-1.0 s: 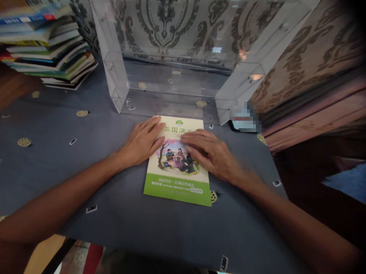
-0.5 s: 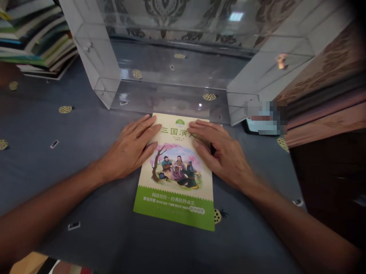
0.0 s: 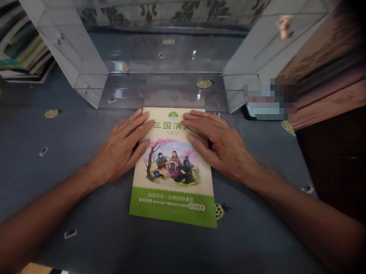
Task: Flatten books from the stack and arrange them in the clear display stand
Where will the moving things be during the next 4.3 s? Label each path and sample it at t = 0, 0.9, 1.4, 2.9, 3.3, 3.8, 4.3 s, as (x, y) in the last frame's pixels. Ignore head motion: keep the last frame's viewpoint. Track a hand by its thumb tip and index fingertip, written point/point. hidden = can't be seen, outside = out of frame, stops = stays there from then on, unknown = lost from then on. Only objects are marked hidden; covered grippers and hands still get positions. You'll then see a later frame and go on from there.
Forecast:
left hand: (148, 141)/(159, 122) (190, 242)/(210, 197) (198, 249)/(220, 214) (149, 150)/(152, 125) (150, 144)/(150, 125) (148, 144)/(145, 122) (147, 141)/(141, 122)
right hand: (189, 137)/(175, 124) (188, 134)/(176, 125) (189, 133)/(181, 122) (197, 153)/(190, 130) (191, 151)/(186, 131) (195, 148)/(190, 129) (201, 142)/(198, 126)

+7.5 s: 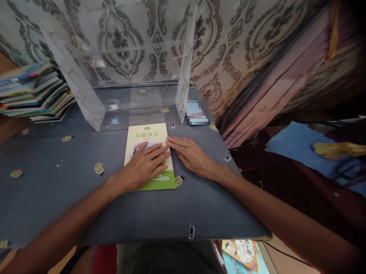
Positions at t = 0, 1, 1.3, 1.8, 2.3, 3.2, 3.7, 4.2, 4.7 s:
left hand: (166, 166)/(171, 156) (162, 194)/(170, 186) (162, 196)/(169, 188) (143, 200)/(151, 192) (131, 193)/(141, 187) (129, 153)/(132, 146) (135, 151)/(134, 140) (129, 148)/(130, 135) (132, 155)/(132, 133)
right hand: (177, 151)/(163, 143) (184, 184)/(168, 183) (186, 189)/(169, 191) (188, 189)/(171, 191) (184, 184)/(170, 185) (166, 158)/(158, 150) (169, 155)/(162, 145) (167, 151)/(163, 148) (171, 151)/(166, 150)

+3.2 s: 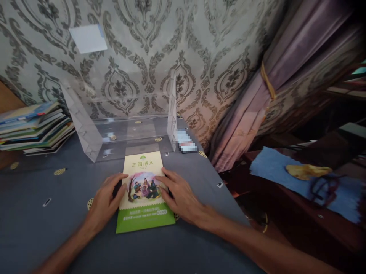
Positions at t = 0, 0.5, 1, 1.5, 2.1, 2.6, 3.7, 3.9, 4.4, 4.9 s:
cream and green illustrated book: (144, 188) (148, 188) (146, 185) (148, 187) (147, 167) (144, 159) (148, 163) (149, 160) (151, 143) (153, 138)
left hand: (126, 185)/(129, 176) (132, 183)/(130, 170) (126, 181)/(127, 166) (130, 188)/(130, 164) (133, 169)/(125, 147) (132, 167)/(131, 155) (133, 169)/(132, 159) (133, 166)/(134, 156) (139, 150)/(140, 143) (140, 144)/(140, 142)
right hand: (162, 188)/(154, 180) (165, 185)/(157, 175) (163, 182)/(159, 178) (167, 182)/(162, 180) (172, 168)/(164, 162) (173, 162)/(166, 151) (175, 165)/(167, 152) (174, 161)/(166, 150) (173, 142)/(166, 137) (175, 135)/(170, 131)

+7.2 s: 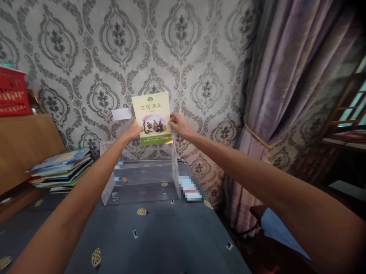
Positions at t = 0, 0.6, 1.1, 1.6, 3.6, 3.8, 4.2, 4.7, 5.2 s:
glossy blue book with cream text panel: (61, 158) (61, 158) (61, 158) (61, 158) (58, 159) (56, 160) (54, 164) (54, 165) (49, 187)
left hand: (144, 130)/(144, 120) (146, 134)/(145, 126) (145, 133)/(141, 127) (143, 134)/(141, 129) (81, 161)/(80, 156) (76, 161)/(79, 158) (57, 175)/(61, 169) (56, 180)/(65, 167) (50, 211)/(61, 192)
right hand: (170, 123)/(166, 118) (172, 130)/(169, 127) (173, 133)/(170, 130) unknown

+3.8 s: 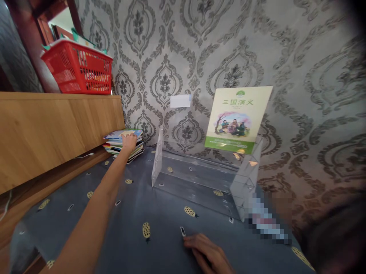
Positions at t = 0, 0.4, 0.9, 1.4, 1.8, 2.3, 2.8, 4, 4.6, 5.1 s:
glossy blue book with cream text panel: (122, 135) (121, 138) (121, 139) (117, 155) (114, 176) (124, 195) (141, 217) outside outside outside
left hand: (134, 140)/(136, 138) (122, 148)/(124, 143) (120, 151)/(126, 142) (115, 174)/(122, 162) (109, 192)/(120, 180) (118, 217)/(130, 201) (146, 256)/(154, 229) (180, 235)/(178, 228) (186, 220)/(187, 221) (185, 222)/(192, 222)
right hand: (195, 254)/(186, 245) (193, 253)/(184, 245) (192, 252)/(183, 246) (192, 253)/(183, 250) (191, 254)/(181, 254) (192, 256)/(180, 257) (192, 257)/(180, 257) (206, 253)/(195, 240) (198, 254)/(190, 233) (193, 256)/(181, 237)

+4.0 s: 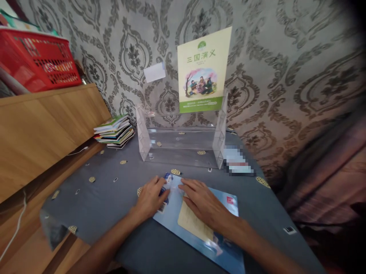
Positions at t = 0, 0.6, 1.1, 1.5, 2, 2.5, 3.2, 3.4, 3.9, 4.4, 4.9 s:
left hand: (167, 189)/(166, 185) (172, 178)/(174, 179) (169, 179)/(176, 178) (166, 175)/(170, 170) (165, 175)/(170, 169) (164, 174)/(169, 169) (163, 169)/(166, 164) (164, 174)/(169, 167) (167, 176)/(171, 174) (170, 180)/(174, 177) (185, 191)/(186, 181)
right hand: (185, 195)/(177, 189) (182, 197)/(176, 186) (177, 200)/(169, 190) (178, 201)/(171, 190) (178, 202)/(171, 189) (157, 246)/(149, 232) (166, 196)/(162, 184) (166, 196)/(161, 183) (194, 201)/(186, 187) (222, 204)/(208, 188) (241, 208)/(224, 189)

